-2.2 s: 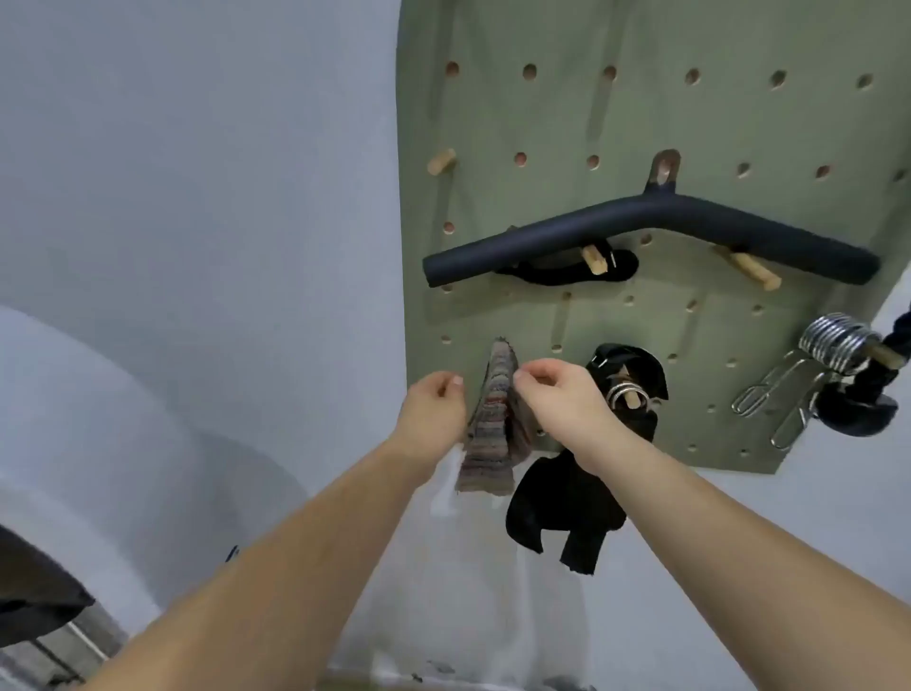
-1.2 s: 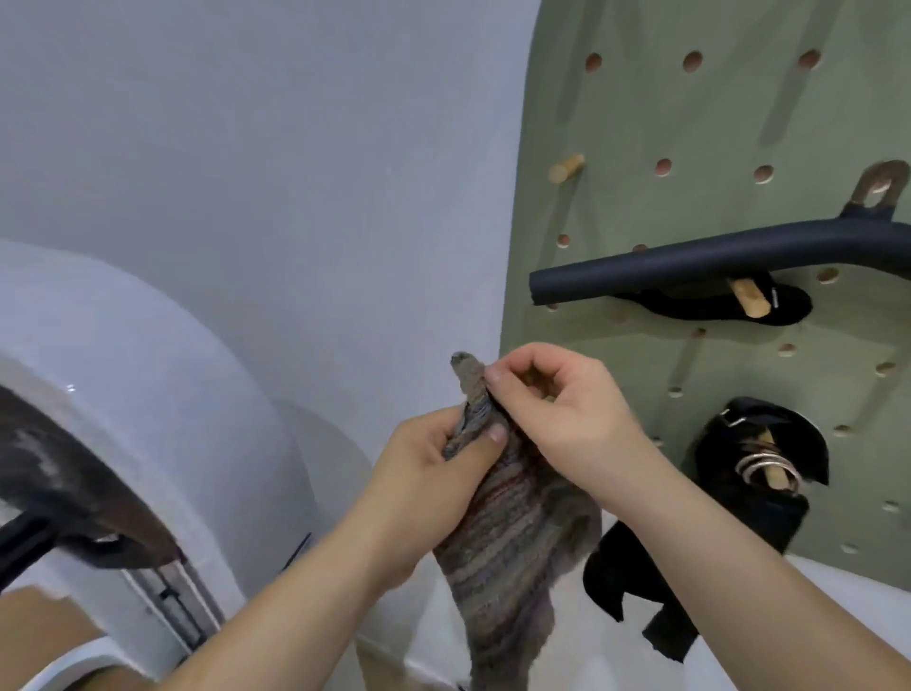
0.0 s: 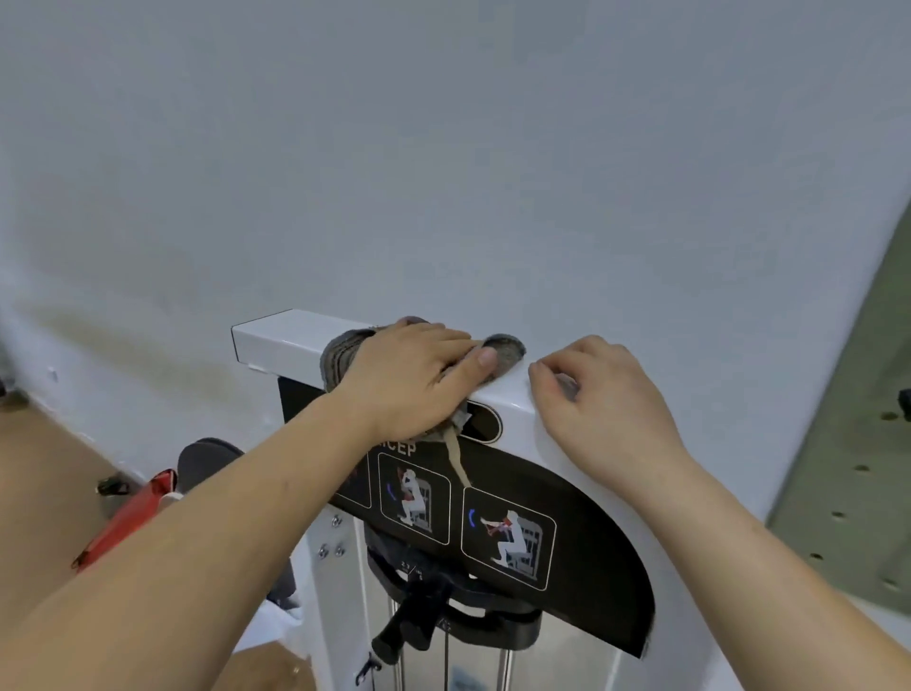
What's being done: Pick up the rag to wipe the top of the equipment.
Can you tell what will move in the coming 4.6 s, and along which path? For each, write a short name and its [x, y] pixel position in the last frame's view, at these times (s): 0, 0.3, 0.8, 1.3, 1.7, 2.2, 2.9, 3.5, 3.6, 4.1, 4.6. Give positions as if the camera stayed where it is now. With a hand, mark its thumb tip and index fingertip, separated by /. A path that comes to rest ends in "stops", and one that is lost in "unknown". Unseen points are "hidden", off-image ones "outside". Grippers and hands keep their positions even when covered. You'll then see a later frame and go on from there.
striped gray-brown rag: [416, 373] [393, 385] [376, 370] [331, 364] [311, 361] [310, 357] [287, 346] [340, 367] [340, 369] [453, 407] [500, 418]
left hand: [491, 345]/[468, 382] [413, 346]/[430, 343] [405, 352]/[420, 327] [378, 384]/[390, 337] [345, 347]/[360, 343] [329, 358]/[349, 333] [292, 355]/[316, 332] [371, 385]/[418, 335] [367, 388]/[412, 341] [474, 409]/[511, 340] [532, 434]/[558, 363]
right hand: [541, 364]/[534, 383] [541, 362]/[536, 381] [511, 351]/[529, 388] [395, 313]/[414, 354] [376, 323]/[389, 354] [379, 315]/[390, 356] [378, 314]/[393, 354] [397, 342]/[427, 360] [435, 356]/[467, 363] [564, 431]/[569, 385] [701, 468]/[664, 458]

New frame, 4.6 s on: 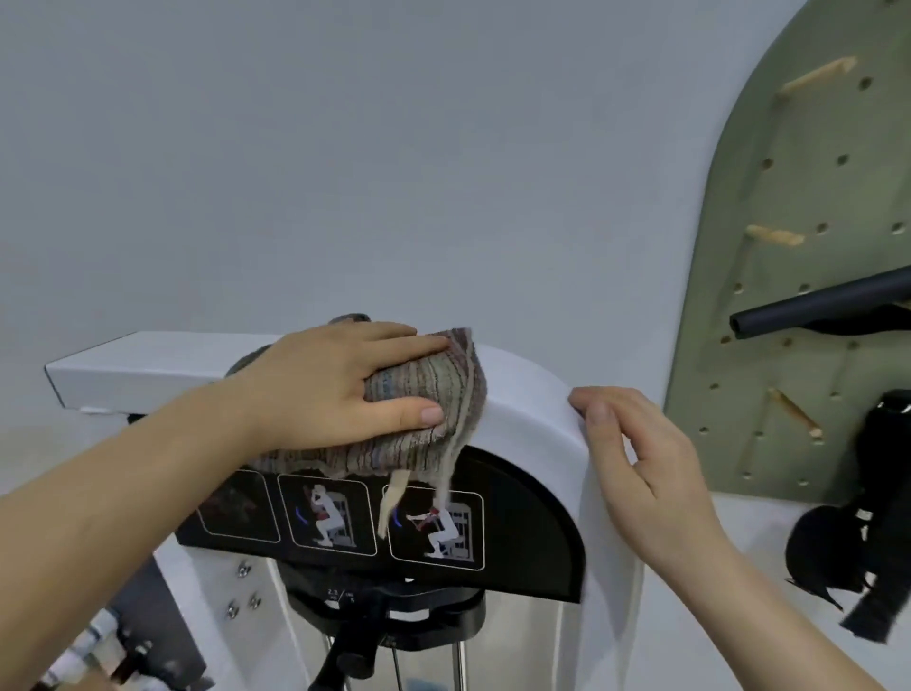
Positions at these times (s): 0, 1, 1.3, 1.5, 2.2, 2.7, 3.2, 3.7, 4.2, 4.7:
striped gray-brown rag: [406, 402] [569, 498] [540, 473] [566, 500] [581, 507] [382, 412] [154, 410] [54, 421] [84, 512] [116, 509]
left hand: [442, 410]/[457, 335] [657, 569]/[609, 479] [602, 497]/[584, 394] [645, 558]/[599, 459] [662, 566]/[614, 476] [398, 410]/[380, 347] [149, 373]/[163, 341] [59, 405]/[63, 342] [87, 453]/[111, 430] [130, 491]/[140, 428]
right hand: [601, 407]/[568, 407] [684, 456]/[655, 467] [638, 536]/[619, 506] [637, 551]/[621, 516] [685, 477]/[665, 460] [454, 347]/[443, 347] [161, 341]/[189, 342] [72, 353]/[103, 352] [68, 385]/[93, 350] [116, 418]/[120, 359]

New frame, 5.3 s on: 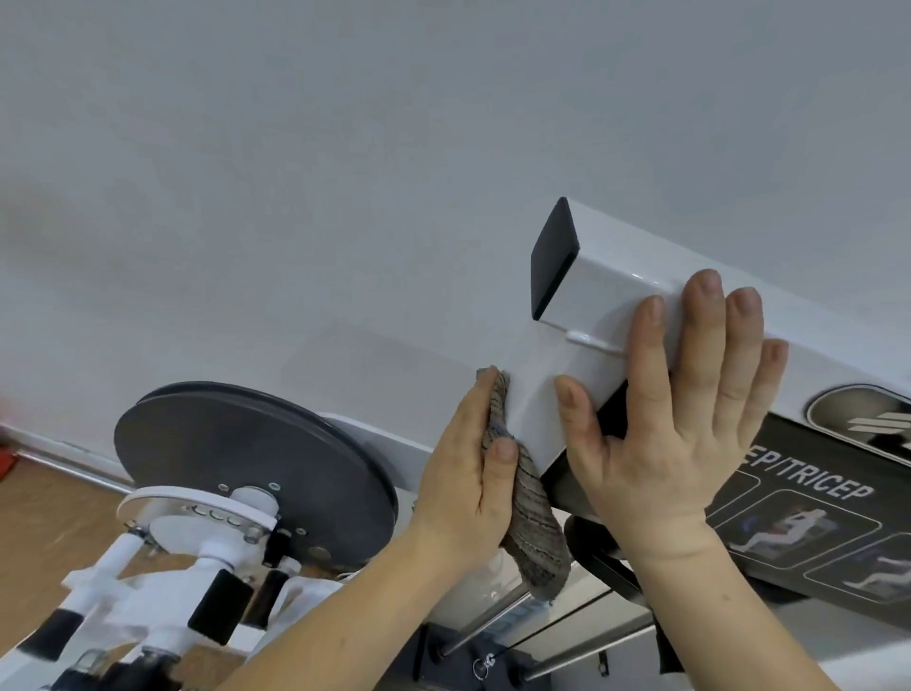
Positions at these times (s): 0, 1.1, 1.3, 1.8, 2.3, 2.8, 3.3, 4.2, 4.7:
striped gray-brown rag: [524, 492] [573, 465] [550, 475] [555, 475] [515, 512] [505, 520] [465, 533] [444, 554] [451, 538]
left hand: [508, 423]/[490, 370] [584, 376]/[556, 329] [567, 427]/[525, 352] [575, 415]/[528, 345] [510, 462]/[476, 407] [505, 476]/[475, 421] [463, 514]/[449, 472] [448, 541]/[424, 504] [438, 523]/[424, 483]
right hand: [578, 372]/[670, 297] [639, 389]/[679, 327] [654, 390]/[678, 330] [651, 399]/[676, 335] [563, 458]/[624, 412] [564, 466]/[617, 419] [563, 470]/[613, 422] [510, 499]/[562, 456] [507, 499]/[562, 457]

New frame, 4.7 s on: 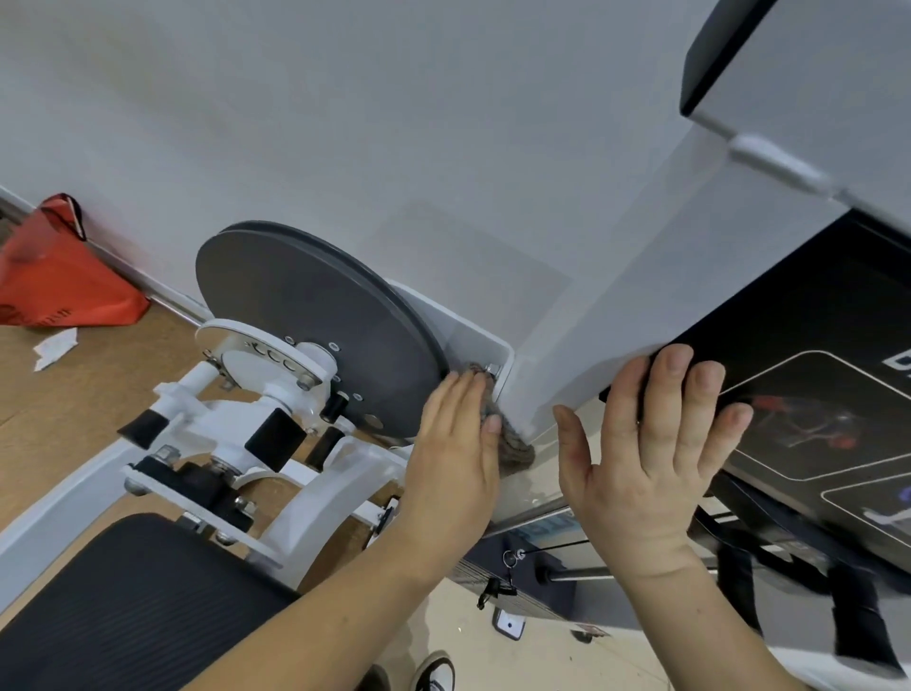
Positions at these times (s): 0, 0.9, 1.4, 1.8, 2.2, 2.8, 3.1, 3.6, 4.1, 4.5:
striped gray-brown rag: [501, 430] [458, 466] [449, 469] [460, 457] [464, 451] [469, 487] [463, 469] [476, 488] [461, 472] [496, 478]
left hand: [490, 411]/[482, 370] [461, 457]/[432, 430] [477, 455]/[441, 429] [482, 455]/[451, 418] [483, 443]/[444, 424] [434, 456]/[440, 450] [451, 468]/[432, 451] [433, 464]/[454, 463] [439, 466]/[433, 447] [450, 455]/[454, 454]
right hand: [573, 401]/[658, 357] [675, 403]/[709, 362] [639, 404]/[723, 359] [671, 396]/[742, 359] [669, 397]/[736, 359] [666, 393]/[727, 358] stops

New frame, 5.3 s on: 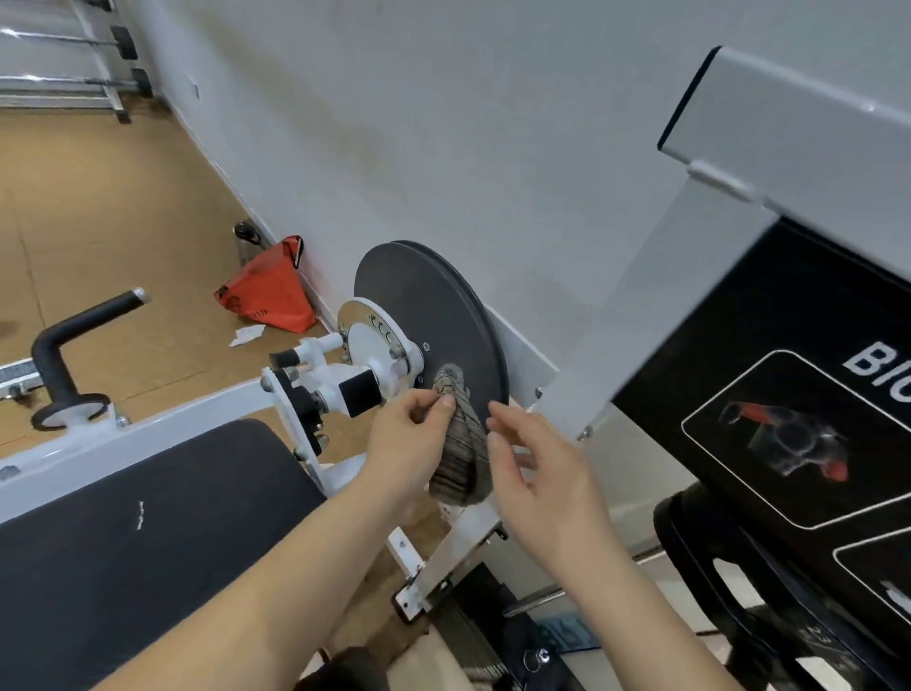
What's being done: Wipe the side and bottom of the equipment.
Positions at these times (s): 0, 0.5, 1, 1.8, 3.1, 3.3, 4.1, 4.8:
striped gray-brown rag: [458, 442] [356, 340] [300, 331] [294, 350] [301, 354] [299, 354] [348, 321] [362, 336]
left hand: [448, 391]/[453, 400] [350, 321]/[357, 325] [214, 382]/[223, 365] [249, 421]/[244, 413] [257, 422]/[246, 409] [254, 423]/[245, 410] [341, 310]/[342, 294] [352, 326]/[355, 323]
right hand: [494, 433]/[485, 401] [378, 348]/[380, 326] [322, 353]/[305, 340] [305, 366]/[303, 359] [319, 354]/[316, 362] [321, 368]/[314, 375] [381, 277]/[426, 242] [376, 295]/[426, 243]

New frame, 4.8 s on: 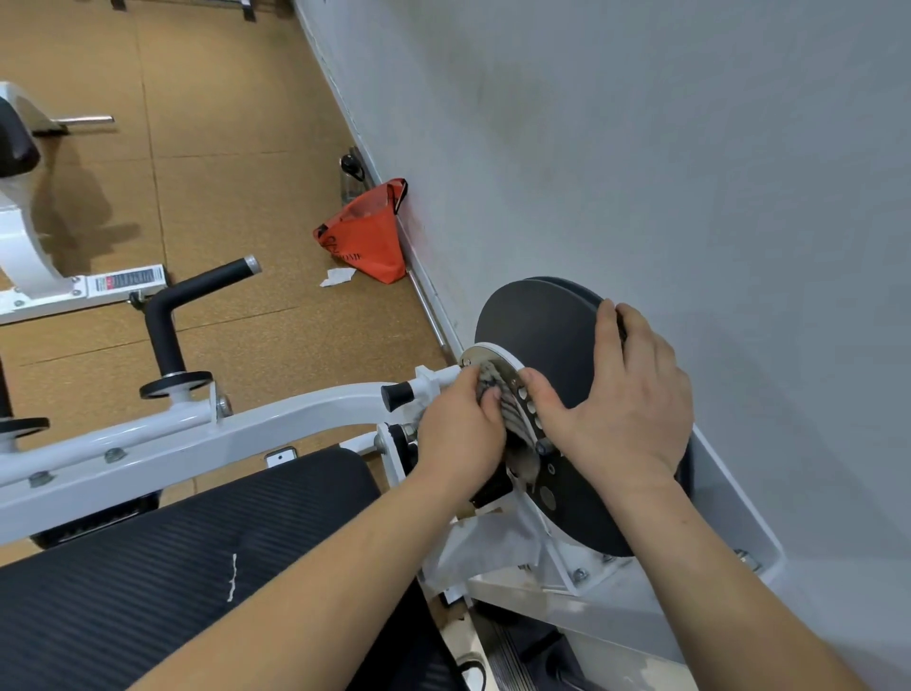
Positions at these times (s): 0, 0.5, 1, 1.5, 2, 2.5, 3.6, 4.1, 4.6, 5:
striped gray-brown rag: [498, 399] [502, 405] [500, 408] [432, 344] [446, 367] [440, 358] [394, 483] [399, 487] [377, 510] [428, 530]
left hand: [489, 386]/[491, 377] [486, 382]/[481, 359] [491, 395]/[490, 376] [427, 314]/[438, 293] [459, 375]/[466, 360] [452, 357]/[456, 368] [392, 489]/[404, 463] [382, 470]/[400, 469] [368, 493]/[387, 471] [345, 526]/[359, 497]
right hand: [536, 366]/[617, 306] [538, 366]/[617, 306] [536, 364]/[617, 306] [505, 338]/[574, 282] [500, 337]/[568, 286] [498, 335]/[568, 283] [487, 409]/[511, 360] [470, 420]/[514, 364] [383, 530]/[385, 470] [421, 527]/[432, 482]

